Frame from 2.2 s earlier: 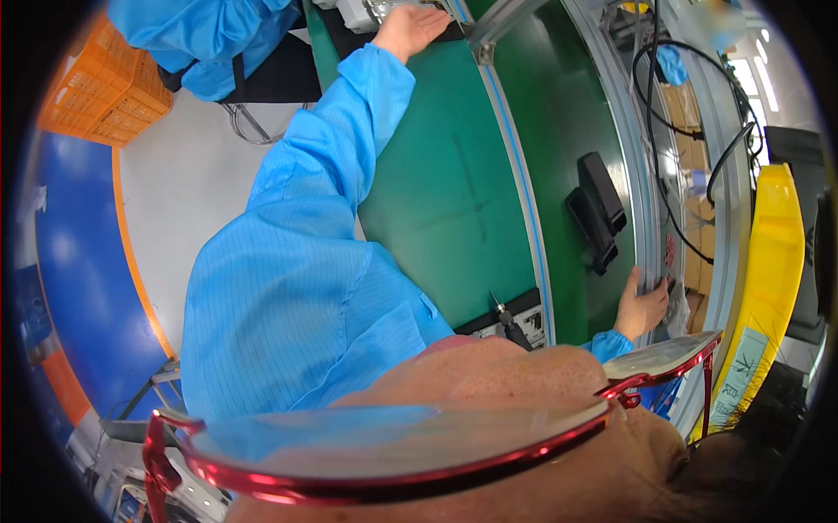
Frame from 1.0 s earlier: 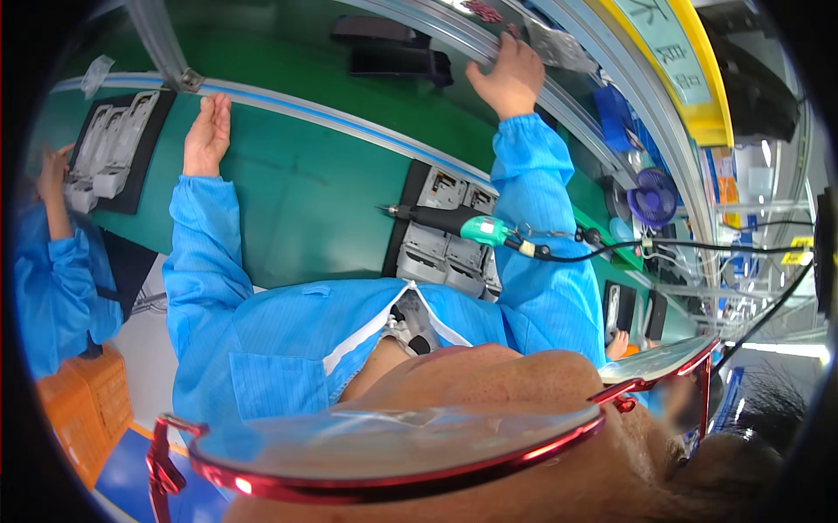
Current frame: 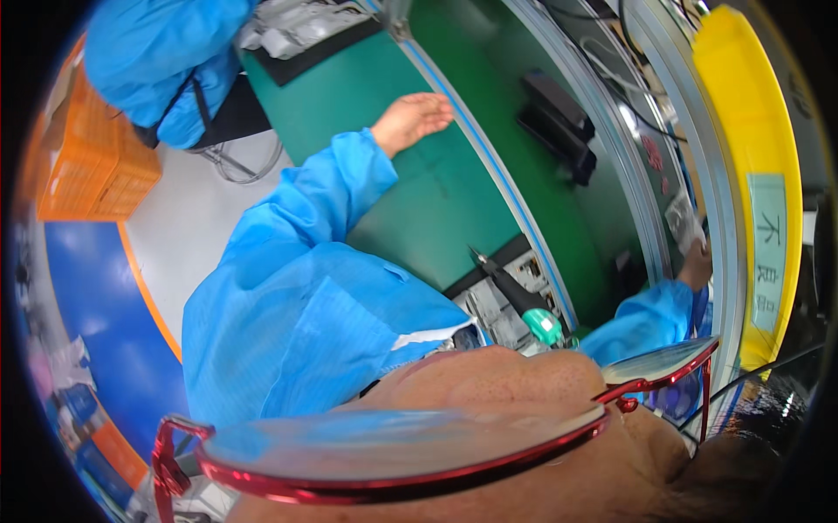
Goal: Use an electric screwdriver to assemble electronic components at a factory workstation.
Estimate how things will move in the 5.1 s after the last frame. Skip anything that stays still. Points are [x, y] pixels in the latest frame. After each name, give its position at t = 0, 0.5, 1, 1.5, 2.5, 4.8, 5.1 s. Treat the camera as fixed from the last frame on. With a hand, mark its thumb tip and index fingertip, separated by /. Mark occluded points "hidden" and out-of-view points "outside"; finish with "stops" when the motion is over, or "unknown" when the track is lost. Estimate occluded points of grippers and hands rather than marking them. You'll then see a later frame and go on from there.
left hand: [437, 102]/[444, 99] [442, 93]/[450, 92] [367, 38]/[379, 35] [331, 2]/outside [329, 17]/[344, 11] outside outside
right hand: [698, 238]/[708, 244] [697, 252]/[694, 250] [697, 256]/[696, 255] [697, 252]/[698, 253] [699, 253]/[696, 253] [716, 282]/[713, 276] [724, 276]/[723, 270]

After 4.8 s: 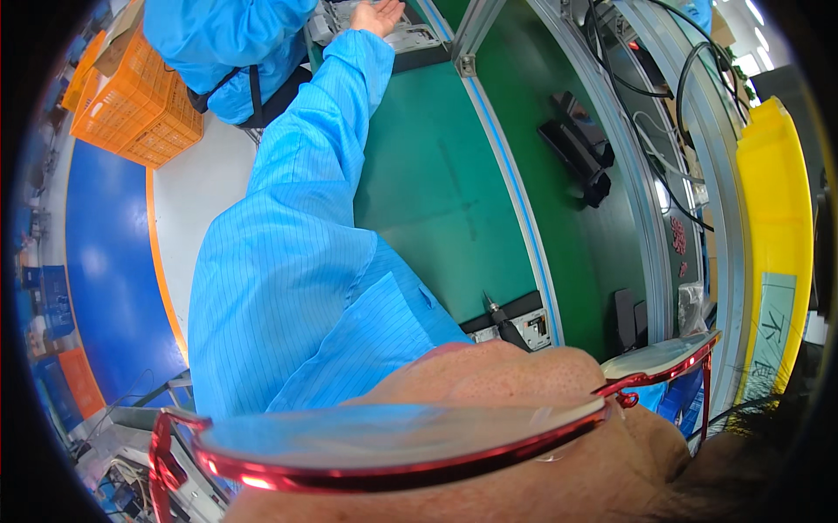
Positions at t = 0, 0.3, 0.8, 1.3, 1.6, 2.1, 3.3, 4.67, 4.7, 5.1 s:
black and green electric screwdriver: [511, 335] [511, 335] [511, 335] [511, 335] [511, 335] [511, 335] [606, 394] [597, 381] [597, 382] [594, 393]
left hand: [332, 11]/[350, 6] [320, 7]/[336, 0] [313, 12]/[328, 7] [319, 7]/[329, 3] [352, 35]/[360, 30] [472, 160]/[477, 161] [527, 295]/[523, 306] [522, 314]/[511, 334] [522, 315]/[511, 335] [525, 324]/[517, 339]
right hand: [694, 314]/[691, 308] [703, 309]/[701, 304] [682, 288]/[675, 289] [678, 283]/[672, 285] [683, 289]/[679, 289] [691, 284]/[702, 283] [636, 398]/[632, 385] [626, 392]/[625, 362] [626, 393]/[626, 363] [624, 405]/[625, 375]

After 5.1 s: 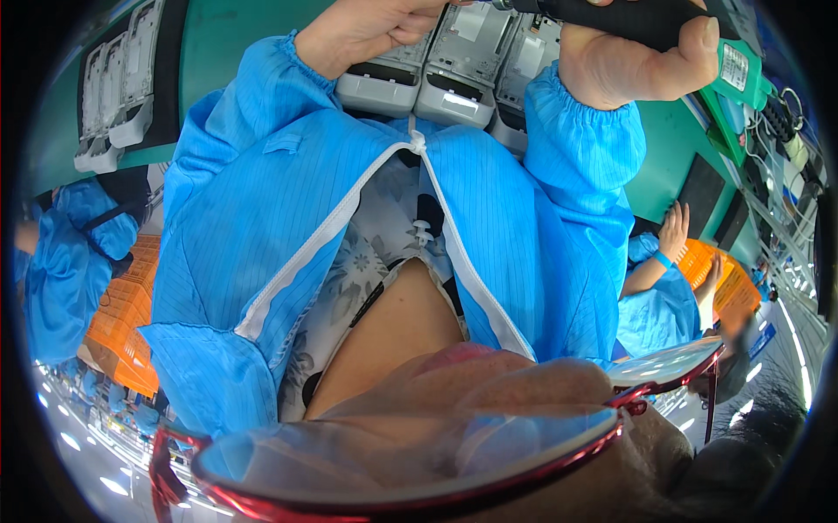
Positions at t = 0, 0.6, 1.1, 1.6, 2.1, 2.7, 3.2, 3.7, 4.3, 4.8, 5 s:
black and green electric screwdriver: [648, 26] [637, 14] [631, 9] [684, 117] [643, 159] [626, 135] [633, 134] [634, 45] [619, 16] stops
left hand: outside/[463, 9] outside/[446, 11] outside/[443, 12] outside outside outside outside outside/[415, 10] outside/[416, 24] outside/[422, 32] outside/[424, 27]
right hand: [733, 51]/outside [715, 33]/outside [711, 27]/outside [730, 150]/[713, 77] [662, 169]/[661, 121] [638, 142]/[636, 107] [616, 142]/[612, 99] [714, 86]/[677, 5] [699, 38]/outside [710, 41]/outside [709, 35]/outside

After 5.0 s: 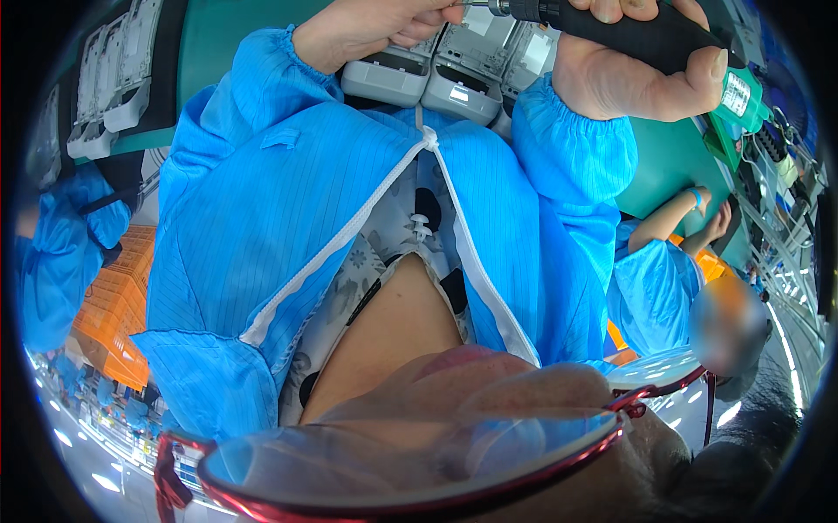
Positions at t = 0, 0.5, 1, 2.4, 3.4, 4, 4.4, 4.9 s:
black and green electric screwdriver: [655, 37] [651, 47] [640, 129] [634, 113] outside outside outside [545, 50]
left hand: outside/[453, 24] outside/[462, 17] outside outside outside/[437, 3] outside/[438, 8] outside outside
right hand: [744, 81]/outside [739, 94]/[699, 0] [664, 146]/[648, 84] [680, 137]/[651, 62] unknown

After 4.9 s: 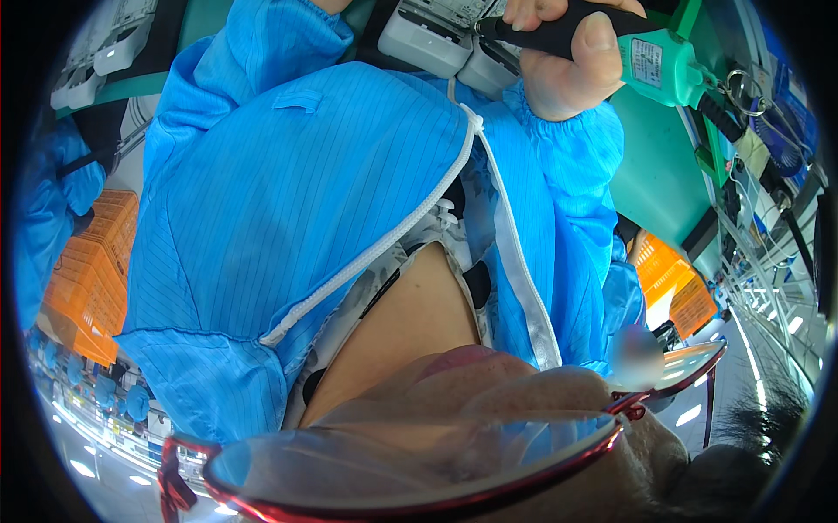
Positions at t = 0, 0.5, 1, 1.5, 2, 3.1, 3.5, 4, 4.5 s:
black and green electric screwdriver: [602, 42] [598, 46] [595, 42] [646, 133] [674, 164] hidden hidden [286, 39] [223, 16]
black tray of gray device housings: [478, 46] [478, 46] [478, 46] [478, 46] [620, 157] [624, 199] stops
black tray of gray device housings: [115, 42] [115, 42] [115, 42] [115, 42] [115, 42] [115, 42] [84, 105] [102, 157] [101, 78]
left hand: outside outside outside outside [643, 63]/[635, 69] [124, 84]/[125, 131] [97, 186]/[109, 211] [59, 171]/[70, 186] unknown
right hand: [603, 36]/outside [586, 41]/outside [545, 19]/outside [638, 108]/[641, 93] [680, 150]/[683, 130] unknown

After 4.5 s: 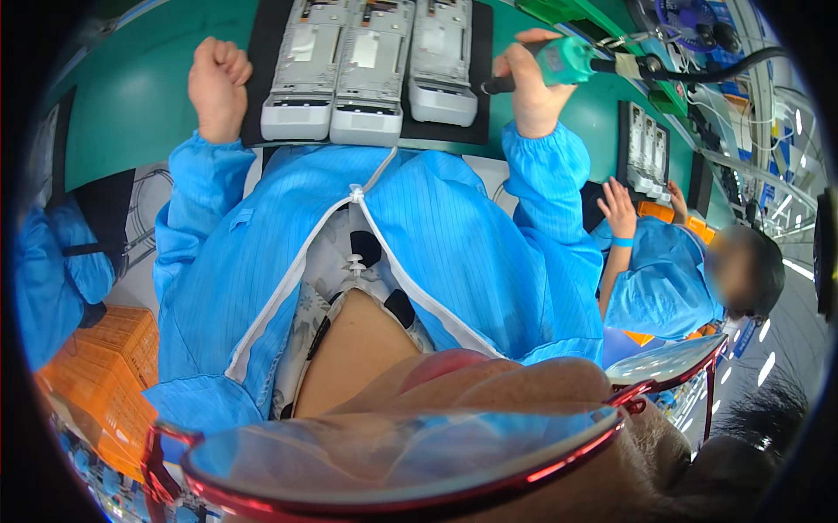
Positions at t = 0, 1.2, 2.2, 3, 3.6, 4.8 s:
black and green electric screwdriver: [540, 68] [597, 111] [584, 23] [581, 16] [581, 28] [579, 26]
left hand: [215, 35]/[213, 65] outside [406, 9]/[405, 29] [429, 30]/[432, 54] [422, 39]/[430, 55] [423, 30]/[423, 49]
right hand: [509, 47]/[519, 36] [629, 103]/[618, 92] [636, 25]/outside [613, 10]/outside [629, 25]/outside [634, 29]/outside

